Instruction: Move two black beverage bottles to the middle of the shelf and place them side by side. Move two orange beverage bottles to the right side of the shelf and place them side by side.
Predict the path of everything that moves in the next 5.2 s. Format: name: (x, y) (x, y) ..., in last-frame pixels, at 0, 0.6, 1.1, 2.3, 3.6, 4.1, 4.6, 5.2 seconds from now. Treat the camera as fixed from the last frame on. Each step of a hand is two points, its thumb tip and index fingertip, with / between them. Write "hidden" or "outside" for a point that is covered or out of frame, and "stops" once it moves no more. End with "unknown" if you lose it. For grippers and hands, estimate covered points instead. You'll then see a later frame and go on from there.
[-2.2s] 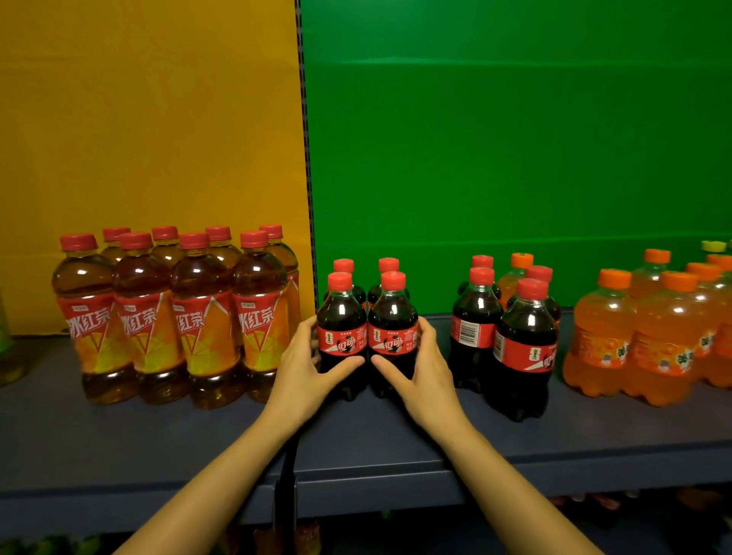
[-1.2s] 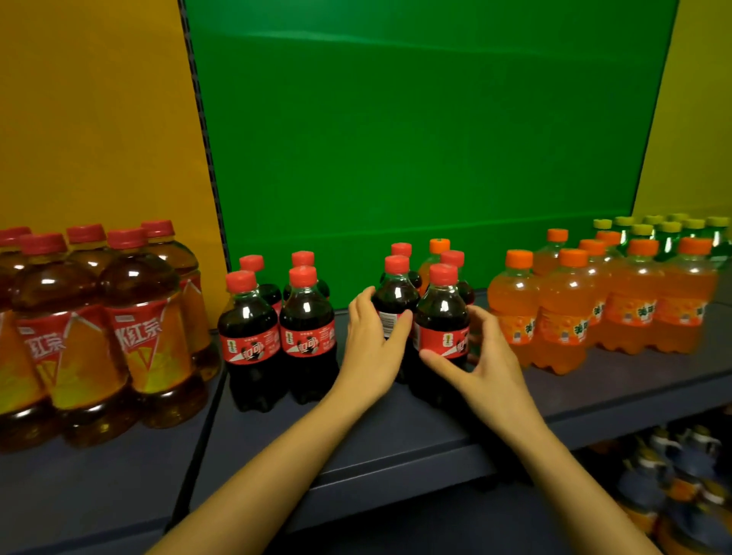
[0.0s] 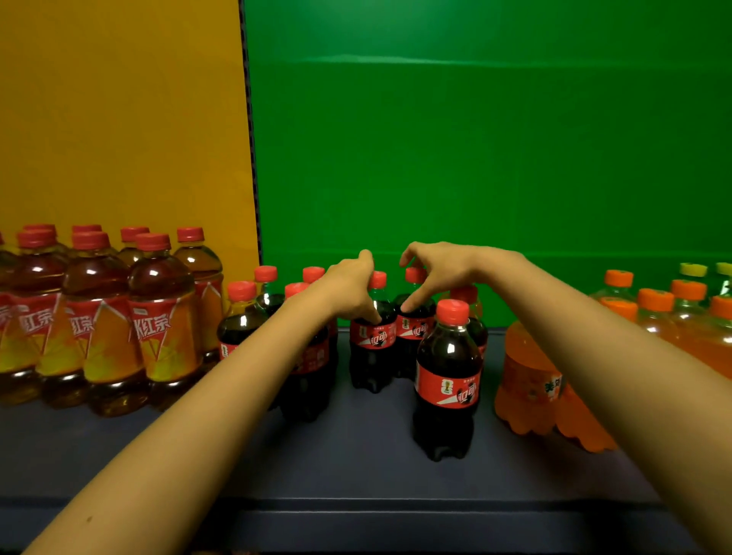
small cola bottle with red cap: (373, 334) (364, 324) (362, 302) stops
small cola bottle with red cap: (447, 380) (447, 380) (449, 376) (375, 352) (364, 355) stops
small cola bottle with red cap: (474, 332) (474, 332) (470, 327) (432, 354) (416, 354) stops
orange soda bottle: (452, 308) (452, 308) (452, 308) (452, 308) (452, 308) (452, 308) (472, 328) (500, 324)
orange soda bottle: (530, 375) (530, 375) (530, 375) (530, 375) (530, 375) (530, 375) (536, 362) (523, 329)
left hand: (382, 319)/(368, 270) (371, 307)/(366, 268) (492, 416)/(443, 323) (363, 376)/(342, 338) (289, 360)/(234, 290) (478, 314)/(454, 280) (470, 315)/(462, 268) (486, 313)/(477, 277)
right hand: (402, 310)/(402, 266) (400, 299)/(397, 266) (450, 280)/(442, 261) (390, 370)/(435, 320) (431, 368)/(451, 327) (522, 345)/(535, 268) (540, 354)/(524, 312) (525, 320)/(514, 287)

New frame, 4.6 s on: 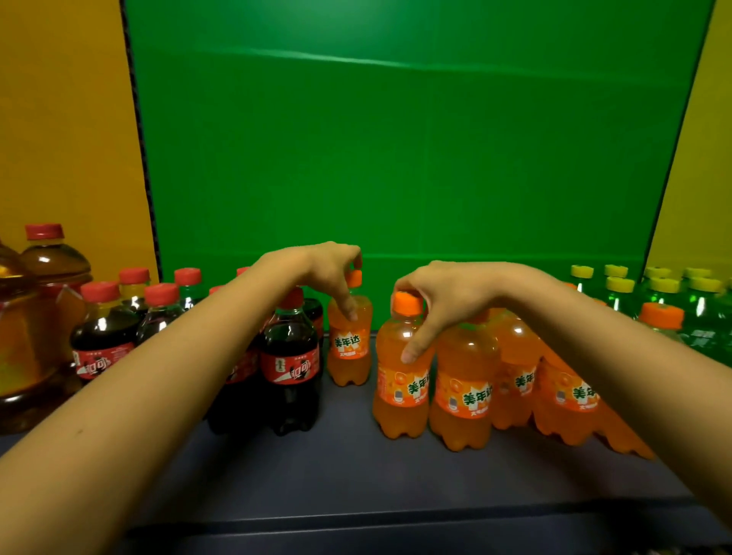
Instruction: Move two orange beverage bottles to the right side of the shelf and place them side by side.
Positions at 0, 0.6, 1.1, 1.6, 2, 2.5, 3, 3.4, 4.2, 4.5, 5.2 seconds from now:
orange soda bottle: (349, 332) (369, 329) (383, 304) stops
orange soda bottle: (403, 366) (415, 331) (419, 310) stops
orange soda bottle: (465, 380) (465, 380) (465, 380) (465, 371) (426, 365) (374, 357) (369, 355) (376, 355) stops
orange soda bottle: (517, 366) (517, 366) (517, 366) (516, 361) (483, 365) (429, 354) stops
orange soda bottle: (491, 301) (491, 301) (491, 301) (491, 301) (491, 301) (491, 301) (491, 301) (491, 301) (491, 301) (509, 331) (474, 329)
orange soda bottle: (552, 316) (552, 316) (552, 316) (552, 316) (552, 316) (552, 316) (552, 316) (552, 316) (559, 319) (564, 313) (523, 327)
left hand: (355, 318)/(357, 270) (375, 316)/(374, 279) (451, 274)/(435, 273) (495, 406)/(450, 350) (451, 396)/(432, 339) (407, 382)/(369, 335) (397, 388)/(359, 327) (393, 368)/(361, 314) (535, 291)/(506, 246) (529, 310)/(493, 270) (488, 310)/(473, 286)
right hand: (400, 358)/(400, 314) (410, 322)/(409, 289) (465, 283)/(459, 276) (513, 367)/(495, 304) (475, 364)/(466, 304) (416, 349)/(431, 297) (412, 381)/(428, 335) (440, 360)/(442, 315) (570, 305)/(547, 294) (572, 325)/(547, 314) (530, 310)/(503, 286)

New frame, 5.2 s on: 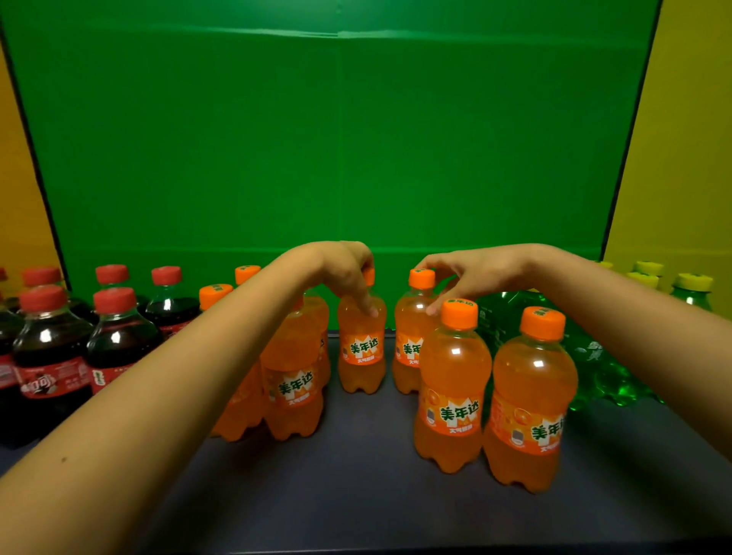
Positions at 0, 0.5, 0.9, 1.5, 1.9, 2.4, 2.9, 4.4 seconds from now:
orange soda bottle: (234, 383) (234, 383) (234, 383) (234, 383) (234, 383) (234, 383) (234, 383) (220, 363)
orange soda bottle: (361, 334) (357, 332) (343, 317) stops
orange soda bottle: (415, 332) (406, 329) (402, 313) stops
orange soda bottle: (453, 387) (453, 387) (453, 387) (402, 376) (365, 365) (359, 364) stops
orange soda bottle: (531, 400) (531, 400) (531, 400) (489, 378) (427, 361) stops
left hand: (379, 312)/(371, 284) (371, 307)/(365, 268) (478, 369)/(424, 299) (429, 424)/(393, 342) (398, 410)/(333, 314) (388, 393)/(317, 312) (382, 385)/(322, 314) (286, 417)/(257, 349)
right hand: (430, 311)/(410, 283) (415, 294)/(406, 274) (530, 262)/(494, 285) (462, 422)/(476, 363) (405, 402)/(418, 344) (395, 401)/(414, 349) (396, 404)/(417, 349) (388, 404)/(404, 330)

